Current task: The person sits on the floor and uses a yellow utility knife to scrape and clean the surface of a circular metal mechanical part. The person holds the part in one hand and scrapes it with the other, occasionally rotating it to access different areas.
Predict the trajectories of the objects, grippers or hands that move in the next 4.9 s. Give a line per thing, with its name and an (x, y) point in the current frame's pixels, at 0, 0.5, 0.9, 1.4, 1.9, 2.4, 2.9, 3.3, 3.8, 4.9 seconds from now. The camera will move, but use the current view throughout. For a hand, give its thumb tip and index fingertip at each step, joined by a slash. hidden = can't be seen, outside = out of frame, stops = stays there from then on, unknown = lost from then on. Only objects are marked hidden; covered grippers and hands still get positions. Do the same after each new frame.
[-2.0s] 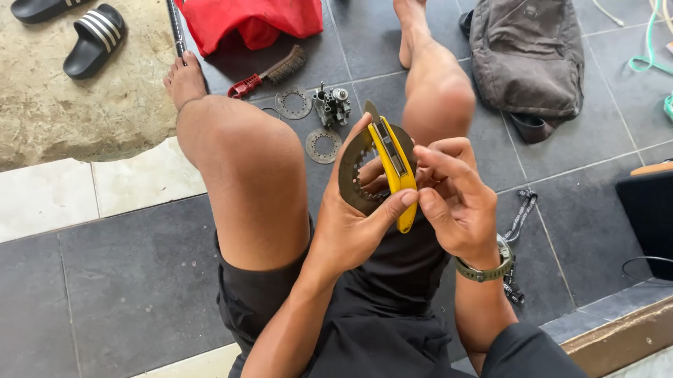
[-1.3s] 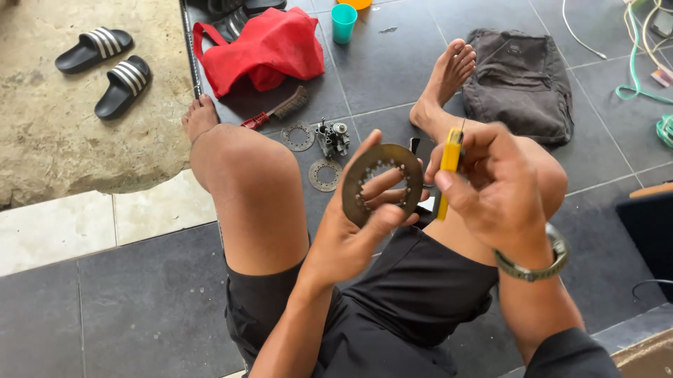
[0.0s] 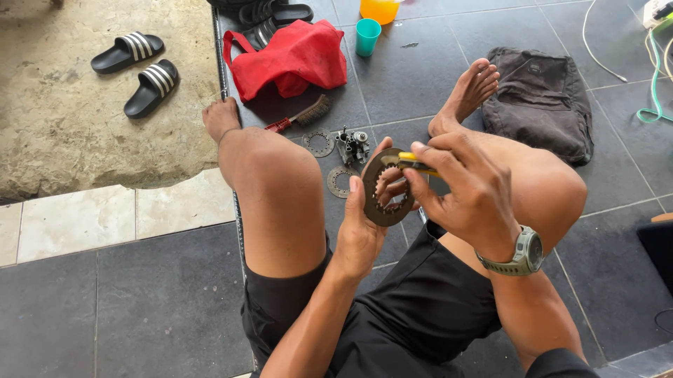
right hand: (409, 165)/(416, 149) (397, 167)/(402, 155) (401, 158)/(409, 147) (398, 165)/(407, 154) (396, 171)/(407, 160) (393, 173)/(407, 161) (401, 162)/(416, 154) (394, 169)/(407, 160) stops

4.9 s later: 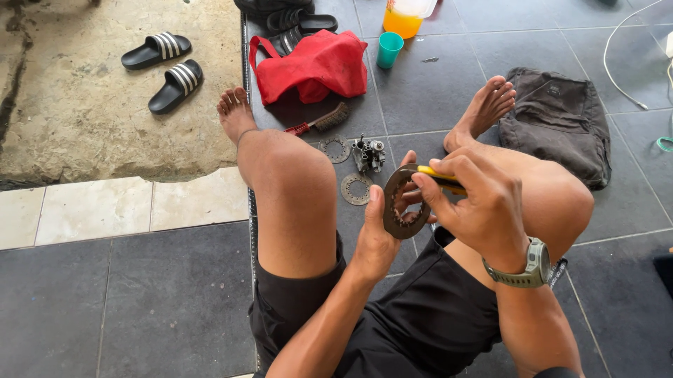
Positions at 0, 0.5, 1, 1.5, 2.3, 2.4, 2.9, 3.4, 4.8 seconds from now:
yellow utility knife: (439, 176) (443, 177) (442, 179) (474, 170) (440, 179) (437, 182) (439, 182) (435, 185) (447, 177)
left hand: (371, 187)/(410, 155) (384, 196)/(413, 160) (386, 197)/(414, 162) (375, 194)/(410, 162) (369, 194)/(409, 170) (371, 194)/(410, 170) (376, 197)/(405, 168) (379, 198)/(402, 166) (387, 197)/(407, 160)
right hand: (418, 175)/(432, 168) (423, 176)/(436, 168) (419, 179)/(434, 168) (451, 164)/(466, 153) (426, 176)/(437, 175) (424, 180)/(435, 179) (424, 176)/(436, 176) (421, 182)/(427, 175) (434, 173)/(439, 168)

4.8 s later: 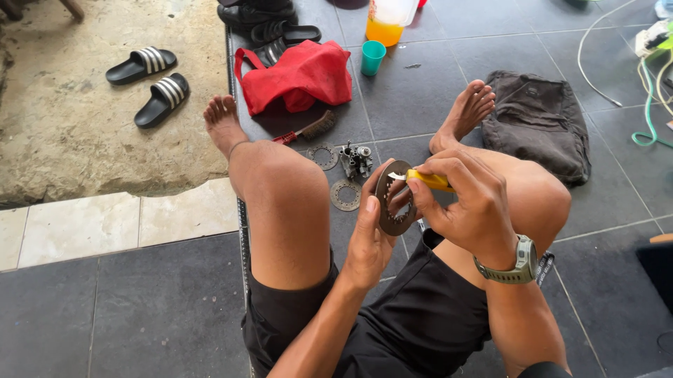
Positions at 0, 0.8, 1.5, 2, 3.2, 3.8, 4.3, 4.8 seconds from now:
toothed metal clutch plate: (397, 197) (403, 198) (398, 197) (397, 196) (395, 194) (397, 192) (401, 197) (383, 197)
left hand: (371, 202)/(390, 164) (374, 203)/(396, 164) (367, 201)/(390, 164) (381, 201)/(392, 164) (381, 193)/(389, 159) (386, 194)/(392, 158) (391, 196)/(398, 164) (365, 182)/(380, 185)
right hand: (414, 176)/(419, 171) (419, 178)/(423, 171) (415, 178)/(419, 172) (411, 176)/(415, 166) (408, 176)/(411, 168) (416, 166)/(423, 160) (416, 166)/(425, 158) (404, 179)/(410, 170)

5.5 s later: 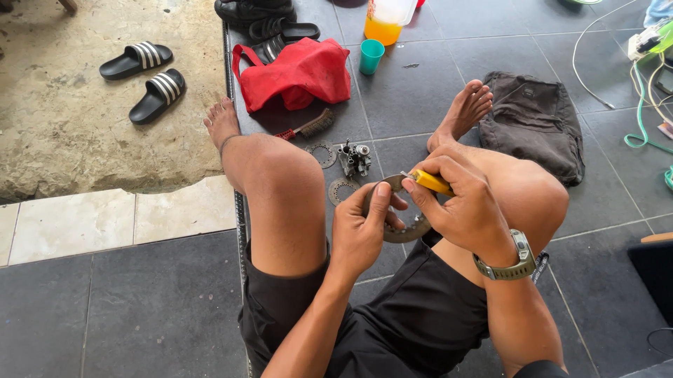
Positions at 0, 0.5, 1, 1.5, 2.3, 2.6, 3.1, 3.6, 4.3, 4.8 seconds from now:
toothed metal clutch plate: (400, 208) (405, 209) (391, 186) (392, 180) (396, 184) stops
yellow utility knife: (432, 183) (439, 181) (433, 174) (415, 177) (414, 182) (411, 186) (413, 186) stops
left hand: (386, 184)/(402, 197) (391, 190)/(409, 191) (365, 180)/(379, 160) (375, 183)/(380, 157) (380, 191)/(383, 159) (381, 189)/(384, 156) (381, 189)/(384, 160) stops
right hand: (408, 179)/(410, 175) (414, 177)/(418, 174) (424, 176)/(427, 156) (403, 179)/(407, 163) (400, 184)/(403, 176) (398, 187)/(401, 183) (398, 185)/(404, 183) (398, 186)/(401, 183) (396, 192)/(400, 189) (395, 192)/(399, 189)

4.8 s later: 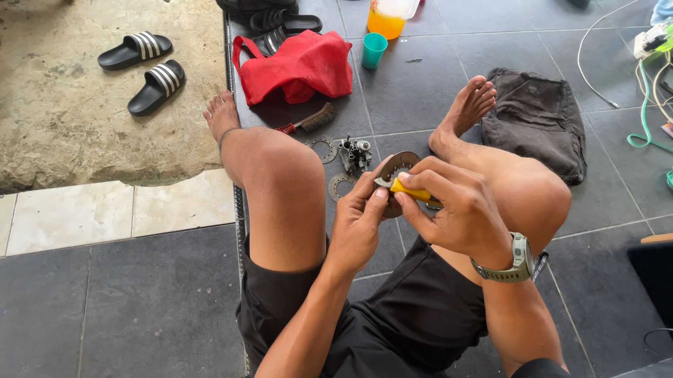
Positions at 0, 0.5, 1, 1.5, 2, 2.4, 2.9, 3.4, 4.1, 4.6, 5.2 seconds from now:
toothed metal clutch plate: (397, 185) (398, 186) (398, 186) (392, 182) (325, 98) (314, 92) (293, 70) (336, 81) (395, 86) (412, 101) (434, 152)
yellow utility knife: (412, 189) (414, 186) (413, 186) (425, 177) (440, 49) (411, 83) (373, 52) (415, 55) (456, 12) (494, 70) (489, 120)
left hand: (384, 185)/(391, 155) (383, 187)/(390, 157) (382, 186)/(391, 156) (378, 185)/(384, 156) (305, 119)/(294, 76) (294, 110)/(280, 66) (271, 103)/(252, 48) (300, 122)/(291, 55) (344, 85)/(381, 44) (349, 84)/(399, 43) (376, 141)/(413, 90)
right hand: (396, 190)/(400, 187) (399, 185)/(403, 182) (398, 186)/(403, 182) (414, 176)/(415, 165) (453, 56)/(469, 46) (403, 86)/(419, 89) (350, 36)/(363, 59) (382, 73)/(418, 28) (428, 31)/outside (471, 75)/(467, 47) (468, 129)/(471, 99)

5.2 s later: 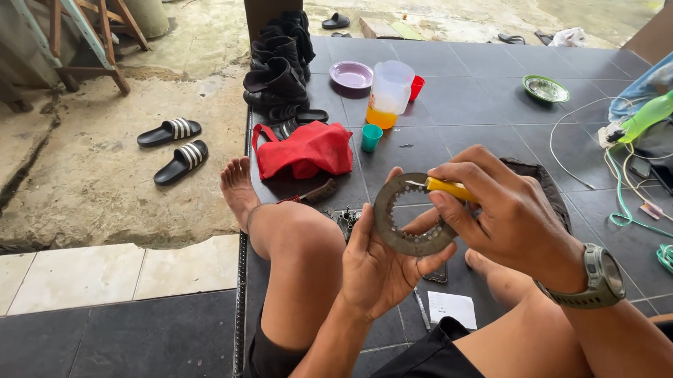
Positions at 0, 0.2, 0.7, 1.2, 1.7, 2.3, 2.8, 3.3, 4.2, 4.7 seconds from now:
toothed metal clutch plate: (416, 214) (416, 228) (415, 233) (418, 240) (417, 242) (418, 245) (411, 245) (411, 244) (406, 242) (404, 241)
yellow utility knife: (450, 190) (449, 197) (453, 205) (464, 202) (459, 204) (457, 207) (453, 206) (454, 205) (442, 212) (440, 213)
left hand: (372, 205)/(398, 169) (370, 207)/(405, 174) (372, 215)/(415, 181) (380, 224)/(419, 186) (380, 225)/(421, 189) (378, 226)/(423, 191) (363, 222)/(422, 192) (362, 220)/(429, 202) stops
right hand: (436, 196)/(436, 176) (433, 201)/(433, 185) (439, 208)/(437, 189) (451, 201)/(457, 191) (447, 206)/(453, 196) (438, 213)/(448, 198) (435, 213)/(443, 200) (433, 215)/(436, 196) (426, 217)/(423, 198) (424, 220)/(420, 200)

